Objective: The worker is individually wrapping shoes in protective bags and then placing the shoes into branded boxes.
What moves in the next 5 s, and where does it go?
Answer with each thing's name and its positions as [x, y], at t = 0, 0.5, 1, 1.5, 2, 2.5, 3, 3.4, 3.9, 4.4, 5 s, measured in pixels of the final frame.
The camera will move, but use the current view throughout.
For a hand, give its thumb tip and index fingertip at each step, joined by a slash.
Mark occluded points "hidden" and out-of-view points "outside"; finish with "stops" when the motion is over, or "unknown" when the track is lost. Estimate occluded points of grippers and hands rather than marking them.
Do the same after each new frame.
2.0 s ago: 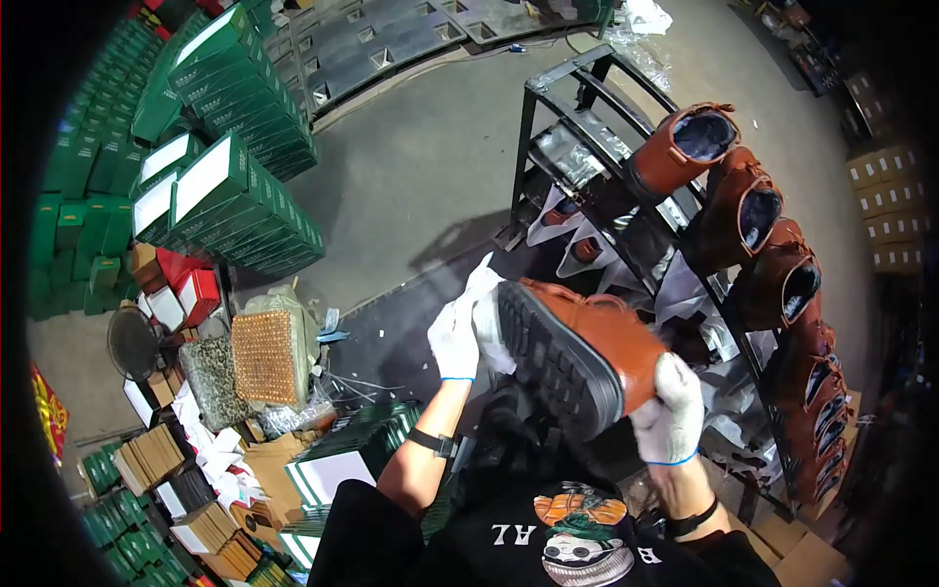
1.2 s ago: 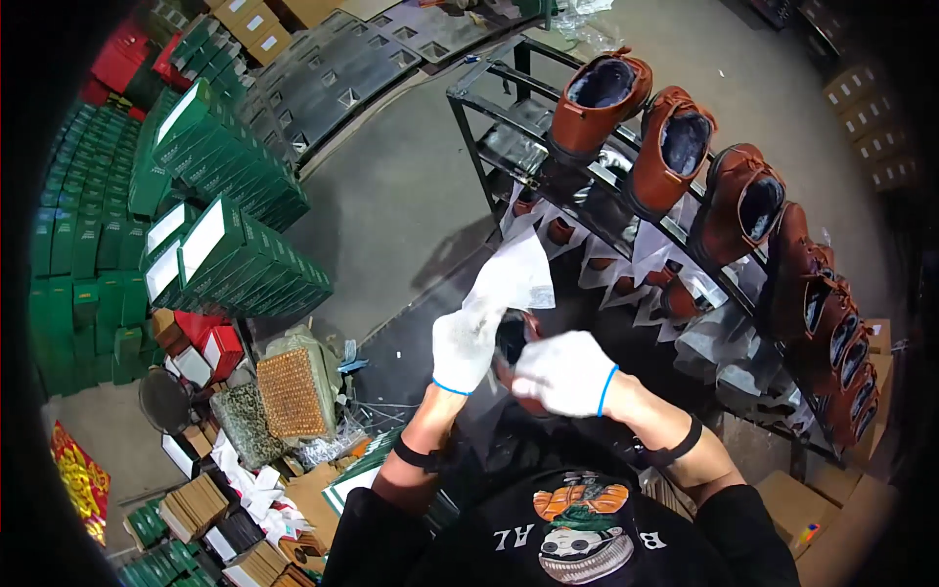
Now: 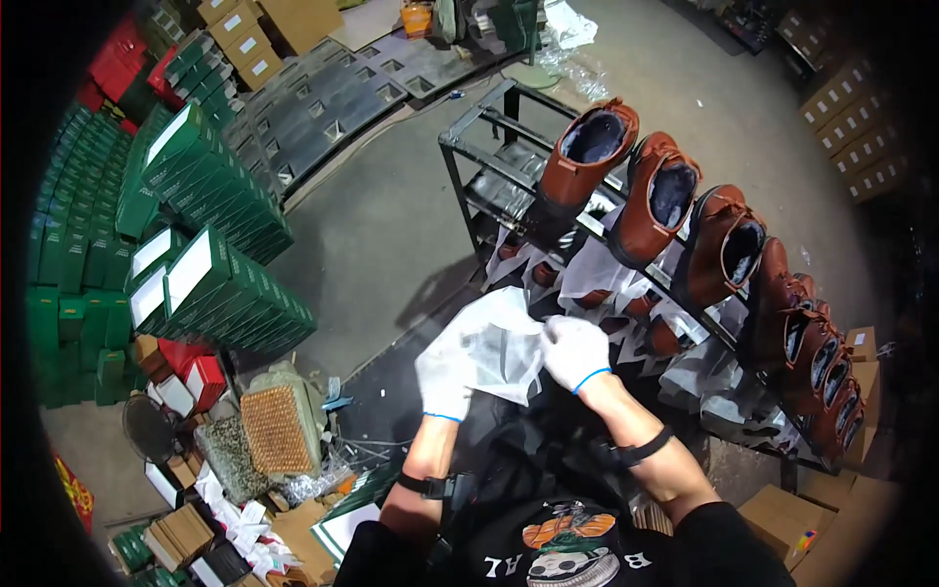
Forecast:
brown leather shoe: [587, 157] [592, 202] [507, 403] [528, 410] [615, 143] [753, 238] hidden hidden hidden hidden hidden
white protective bag: [496, 345] [474, 360] [477, 352] [511, 387] [648, 119] [766, 230] hidden hidden hidden hidden hidden
left hand: [455, 338]/[469, 332] [441, 333]/[444, 324] [477, 333]/[486, 323] [494, 371]/[501, 356] [429, 362]/[432, 336] [614, 458]/[615, 439] outside outside unknown
right hand: [540, 336]/[549, 335] [600, 218]/[603, 216] [527, 442]/[548, 434] [530, 388]/[534, 388] [509, 189]/[510, 183] [560, 424]/[572, 391] outside outside unknown

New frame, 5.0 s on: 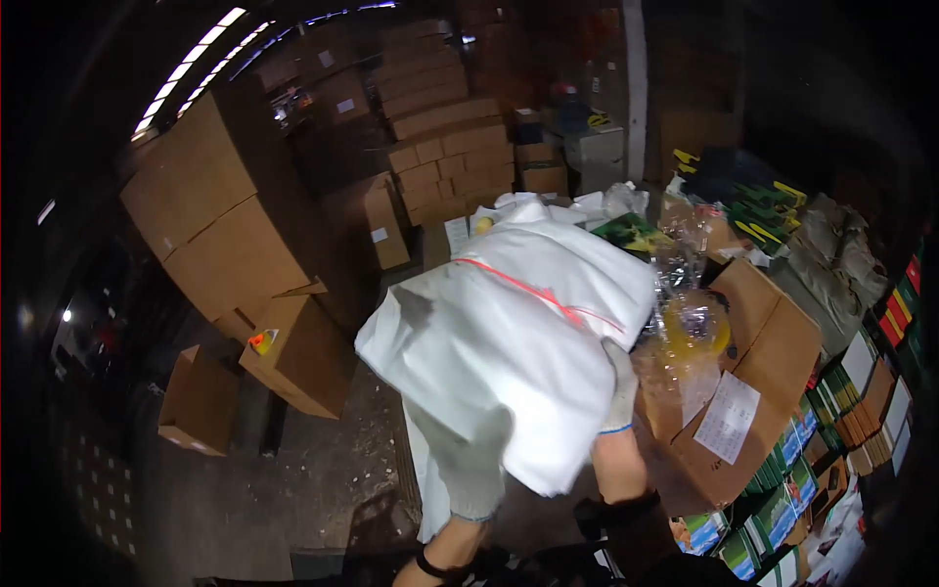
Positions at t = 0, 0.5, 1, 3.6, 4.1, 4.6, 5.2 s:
large bundle of white bags: [511, 338] [461, 509] [562, 402] [526, 474] stops
red tie string: [550, 298] [423, 570] [565, 409] [578, 561] hidden hidden hidden
left hand: [495, 413]/[416, 378] [369, 545]/[385, 507] [498, 533]/[515, 504] [529, 471]/[521, 439] [473, 529]/[459, 492] [357, 561]/[352, 543] [412, 542]/[416, 530]
right hand: [612, 341]/[585, 326] [502, 492]/[499, 476] [665, 405]/[655, 400] outside outside/[578, 574] outside [447, 525]/[471, 506]

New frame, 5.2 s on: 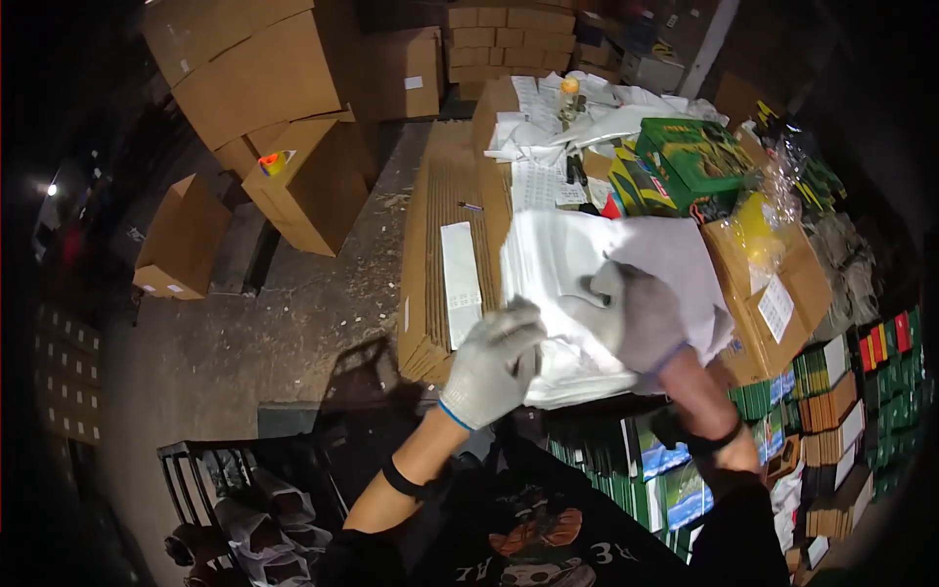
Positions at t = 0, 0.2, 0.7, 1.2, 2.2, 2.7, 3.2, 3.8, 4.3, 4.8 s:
small bunch of white bags: hidden [548, 298] [584, 270] [615, 246] [359, 497] outside outside outside outside outside
left hand: [518, 349]/[532, 330] [517, 365]/[533, 347] [532, 278]/[536, 251] [538, 222]/[561, 231] [359, 544]/[385, 525] outside outside outside outside outside
right hand: [573, 323]/[593, 307] [556, 291]/[575, 293] [597, 271]/[593, 287] [632, 265]/[611, 272] [440, 570]/[402, 541] outside outside unknown

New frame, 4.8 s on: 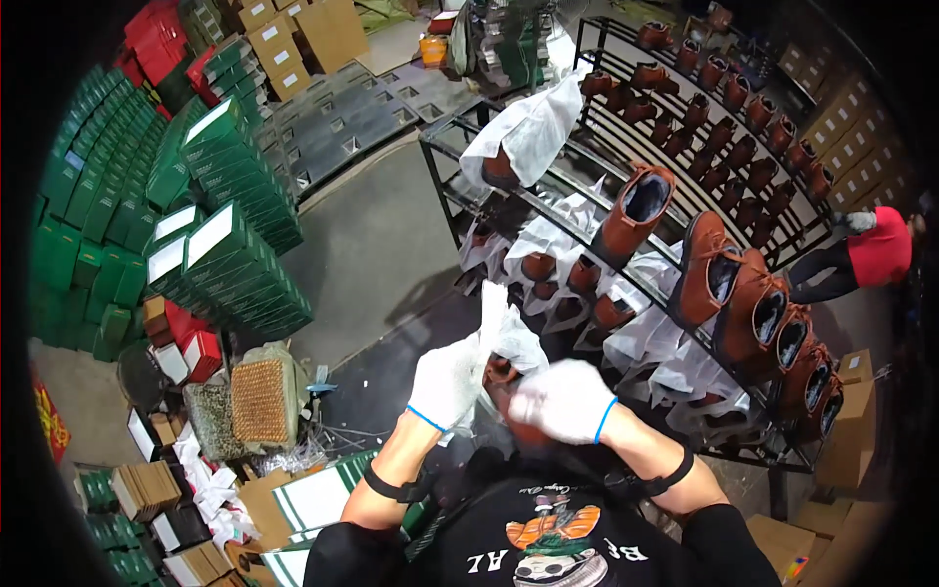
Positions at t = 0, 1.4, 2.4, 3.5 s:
brown leather shoe: [514, 393] [560, 189] stops
brown leather shoe: [632, 216] [642, 292] [615, 318] [623, 224]
brown leather shoe: [704, 270] [704, 270] [704, 270] [653, 445]
white protective bag: [516, 345] [574, 154] stops
white protective bag: hidden [524, 354] [621, 281] [643, 192]
small bunch of white bags: [491, 323] [481, 341] [535, 349] [551, 367]
left hand: [488, 350]/[486, 351] [485, 335]/[483, 326] [531, 353]/[536, 351] [554, 373]/[553, 366]
right hand: [521, 386]/[530, 390] [685, 298]/[673, 298] [620, 351]/[631, 336] [725, 448]/[701, 445]

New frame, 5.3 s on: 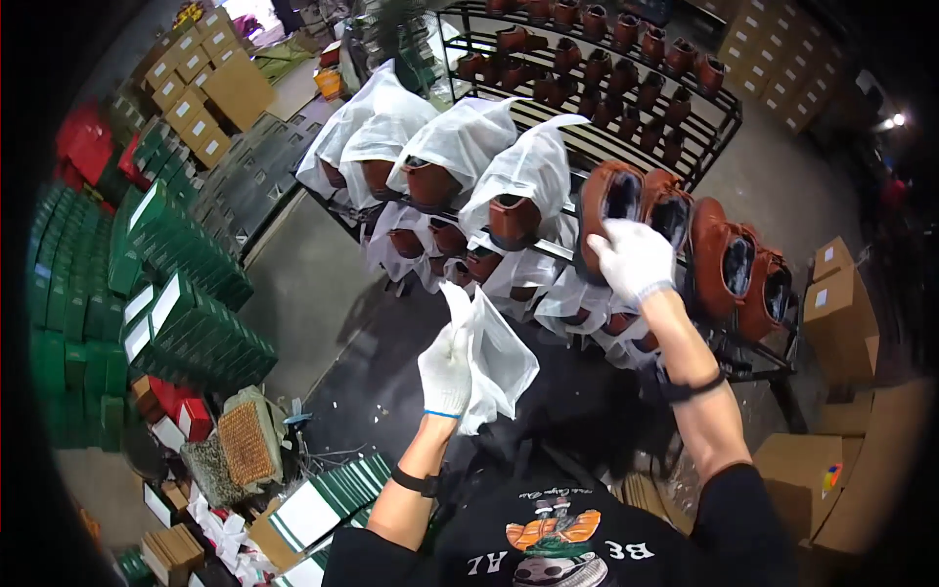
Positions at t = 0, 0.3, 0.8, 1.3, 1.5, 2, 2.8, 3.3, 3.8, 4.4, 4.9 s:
brown leather shoe: [609, 216] [565, 399] [551, 401] [595, 290] [585, 233] [595, 242] stops
brown leather shoe: [665, 216] [665, 216] [665, 216] [665, 216] [665, 216] [665, 225] [591, 444] [602, 440] [617, 411] [625, 254] [625, 254]
brown leather shoe: [720, 261] [720, 261] [720, 261] [720, 261] [720, 261] [720, 261] [720, 261] [720, 261] [720, 261] [720, 261] [743, 356]
white protective bag: [503, 357] [485, 354] [518, 338] [605, 255] [590, 199] [601, 195] stops
white protective bag: hidden hidden hidden hidden hidden [542, 365] [572, 351] [594, 364] [616, 348] [642, 214] [642, 214]
small bunch of white bags: [469, 345] [469, 341] [508, 330] [488, 364] [510, 358] [519, 349] [567, 360] [584, 362] [587, 404] [560, 390] [564, 384]
left hand: [467, 331]/[466, 320] [473, 344]/[471, 333] [514, 344]/[520, 329] [479, 359]/[489, 363] [479, 327]/[490, 329] [512, 343]/[514, 335] [573, 384]/[575, 369] [578, 380]/[585, 363] [590, 424]/[595, 412] [555, 369]/[564, 371] [565, 377]/[561, 367]
right hand: [602, 240]/[616, 239] [631, 386]/[615, 401] [549, 420]/[560, 417] [591, 319]/[594, 307] [557, 290]/[566, 280] [636, 253]/[650, 247] [586, 486]/[605, 478] [602, 477]/[610, 474] [649, 418]/[650, 413] [636, 381]/[642, 378] [768, 368]/[755, 366]

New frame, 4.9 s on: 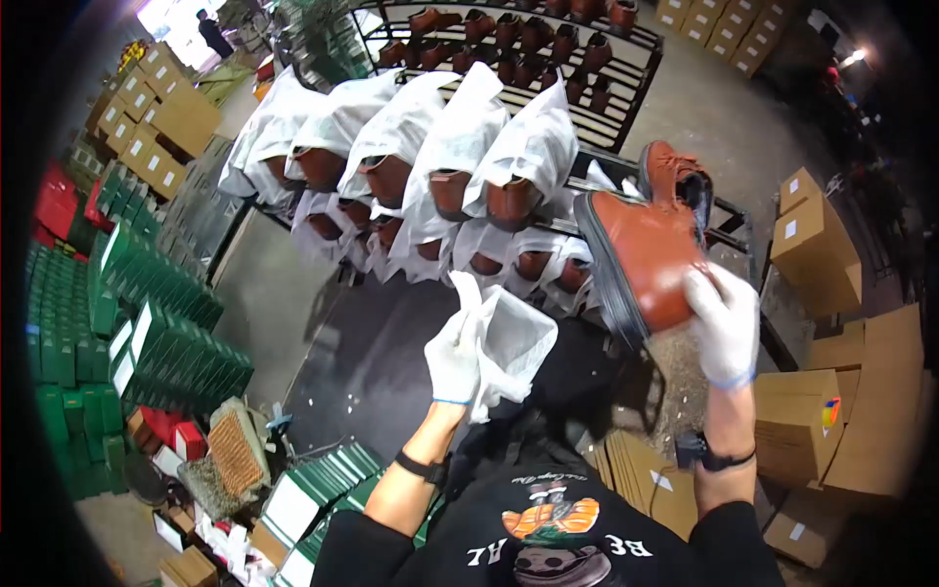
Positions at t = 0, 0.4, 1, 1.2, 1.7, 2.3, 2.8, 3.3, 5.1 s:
brown leather shoe: [641, 264] [554, 369] [613, 316] [620, 213] stops
brown leather shoe: [678, 183] [678, 183] [678, 183] [678, 183] [689, 199] [638, 374] [644, 400] [699, 244] hidden
white protective bag: [515, 340] [522, 317] [624, 272] [631, 172] [643, 173] stops
white protective bag: hidden hidden hidden hidden [574, 345] [584, 323] [634, 314] [706, 201] hidden
small bunch of white bags: [472, 330] [496, 312] [493, 317] [528, 329] [518, 329] [546, 325] [596, 308] [597, 329] outside
left hand: [470, 321]/[469, 313] [509, 327]/[510, 317] [496, 331]/[507, 332] [491, 295]/[509, 302] [536, 313]/[535, 311] [568, 329]/[568, 325] [627, 341]/[632, 326] [592, 296]/[593, 317] [650, 569]/[668, 551]
right hand: [683, 276]/[670, 278] [563, 415]/[579, 415] [610, 337]/[610, 327] [601, 239]/[610, 219] [672, 232]/[687, 220] [613, 416]/[622, 415] [628, 390]/[625, 388] [683, 253]/[686, 242] outside

